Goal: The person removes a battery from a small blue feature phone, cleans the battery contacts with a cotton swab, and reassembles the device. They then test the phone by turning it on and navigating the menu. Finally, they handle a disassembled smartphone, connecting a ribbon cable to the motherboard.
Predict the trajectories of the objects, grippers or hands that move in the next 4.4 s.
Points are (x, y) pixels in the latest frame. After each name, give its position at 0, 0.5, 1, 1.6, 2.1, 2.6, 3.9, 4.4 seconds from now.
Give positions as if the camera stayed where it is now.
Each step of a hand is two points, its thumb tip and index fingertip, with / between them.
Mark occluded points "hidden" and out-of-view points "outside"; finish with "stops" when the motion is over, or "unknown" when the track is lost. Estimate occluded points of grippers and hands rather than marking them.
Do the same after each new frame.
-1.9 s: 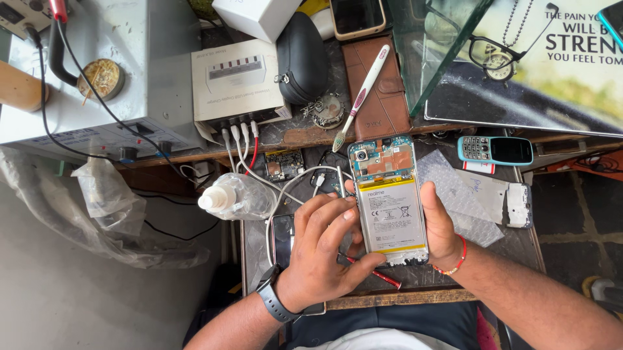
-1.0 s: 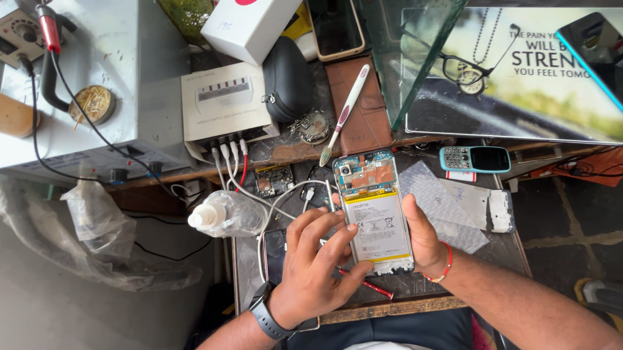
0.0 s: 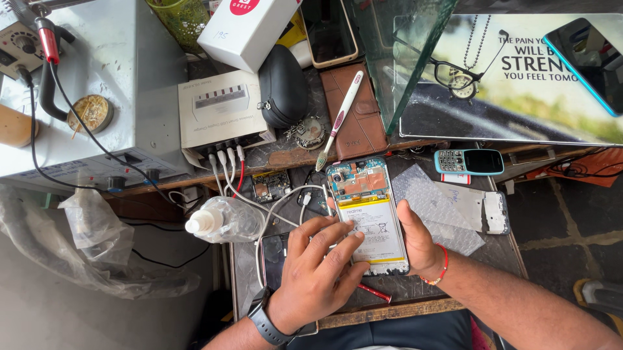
opened Realme smartphone with exposed battery: (367, 218) (365, 217) (365, 217) (370, 216) (379, 212) (380, 212) (422, 185) (425, 184)
slim silver screwdriver: (326, 200) (326, 200) (326, 200) (326, 200) (326, 200) (326, 200) (328, 213) (329, 216)
left hand: (363, 265)/(359, 235) (364, 267)/(363, 237) (366, 270)/(366, 238) (366, 269)/(367, 241) (360, 263)/(349, 259) (359, 262)/(355, 261) (323, 248)/(341, 236) (340, 247)/(347, 238)
right hand: (406, 196)/(343, 200) (402, 195)/(341, 199) (400, 197)/(342, 201) (404, 196)/(345, 195) (398, 210)/(346, 194) (396, 215)/(346, 194) (440, 196)/(386, 164) (444, 194)/(389, 163)

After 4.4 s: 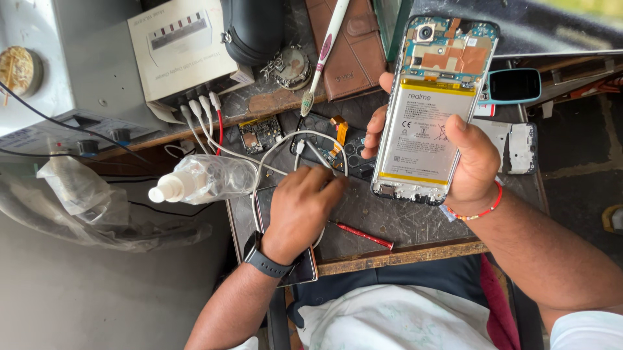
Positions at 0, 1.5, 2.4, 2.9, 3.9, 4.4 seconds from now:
opened Realme smartphone with exposed battery: (434, 111) (425, 124) (432, 122) (433, 115) (426, 112) (426, 110)
slim silver screwdriver: (321, 158) (379, 214) stops
left hand: (336, 192)/(343, 182) (326, 177)/(321, 152) (326, 173)/(322, 151) (326, 173)/(324, 153) (323, 173)/(319, 155) (325, 172)/(318, 147)
right hand: (458, 123)/(388, 86) (479, 124)/(374, 94) (504, 113)/(380, 97) (505, 101)/(385, 85) (500, 95)/(383, 86) (496, 98)/(382, 83)

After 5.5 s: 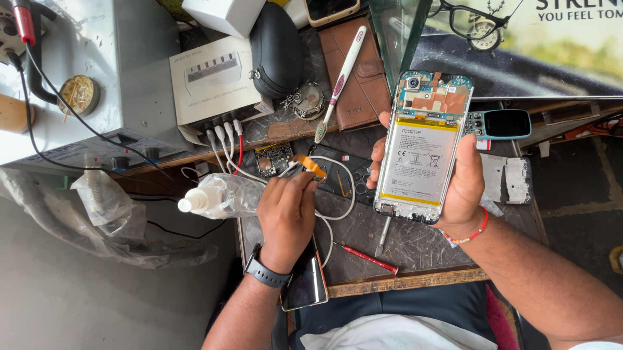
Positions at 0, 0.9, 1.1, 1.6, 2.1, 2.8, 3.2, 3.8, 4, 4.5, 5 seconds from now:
opened Realme smartphone with exposed battery: (423, 147) (398, 163) (376, 176) (368, 183) (377, 181) (385, 177) (385, 178) (393, 175) (389, 178) stops
orange ribbon cable with small circuit board: (311, 167) (308, 185) (304, 201) (387, 221) (381, 251) (371, 246) (368, 247) (379, 246) (369, 251) stops
left hand: (314, 182)/(312, 175) (286, 207)/(286, 207) (292, 215)/(290, 218) (369, 261)/(377, 247) (364, 269)/(374, 253) (363, 261)/(379, 240) (363, 259)/(377, 238) (365, 250)/(369, 233) (355, 255)/(367, 234) (356, 249)/(367, 232) (353, 249)/(363, 232)
right hand: (479, 137)/(384, 123) (442, 148)/(364, 138) (410, 154)/(343, 156) (406, 158)/(337, 162) (418, 159)/(347, 157) (427, 163)/(357, 151) (427, 166)/(356, 152) (439, 160)/(363, 149) (433, 166)/(358, 152) (428, 167)/(357, 155) (426, 162)/(357, 155)

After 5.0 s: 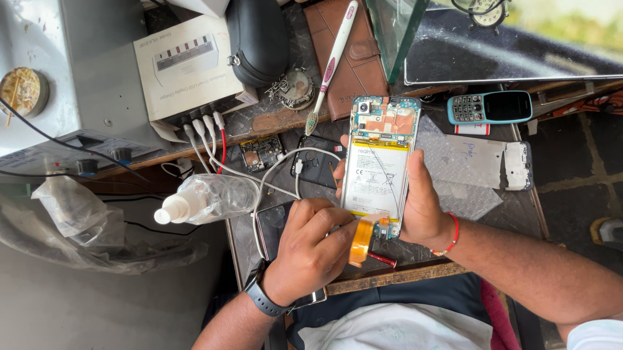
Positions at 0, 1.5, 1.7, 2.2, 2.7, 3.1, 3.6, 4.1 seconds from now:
opened Realme smartphone with exposed battery: (380, 167) (381, 173) (381, 173) (380, 173) (380, 173) (379, 175) (384, 177) (392, 172)
orange ribbon cable with small circuit board: (362, 239) (367, 256) (365, 256) (368, 256) (375, 257) (383, 256) (393, 264) (380, 259)
left hand: (347, 242)/(358, 224) (370, 240)/(366, 199) (366, 240)/(363, 197) (366, 244)/(367, 197) (356, 239)/(364, 198) (352, 239)/(365, 199) (356, 244)/(369, 205) (367, 242)/(366, 191)
right hand: (424, 148)/(348, 141) (426, 170)/(345, 150) (423, 173)/(346, 153) (424, 167)/(347, 149) (425, 159)/(345, 151) (426, 158)/(346, 152) (430, 166)/(350, 153) (441, 187)/(356, 152)

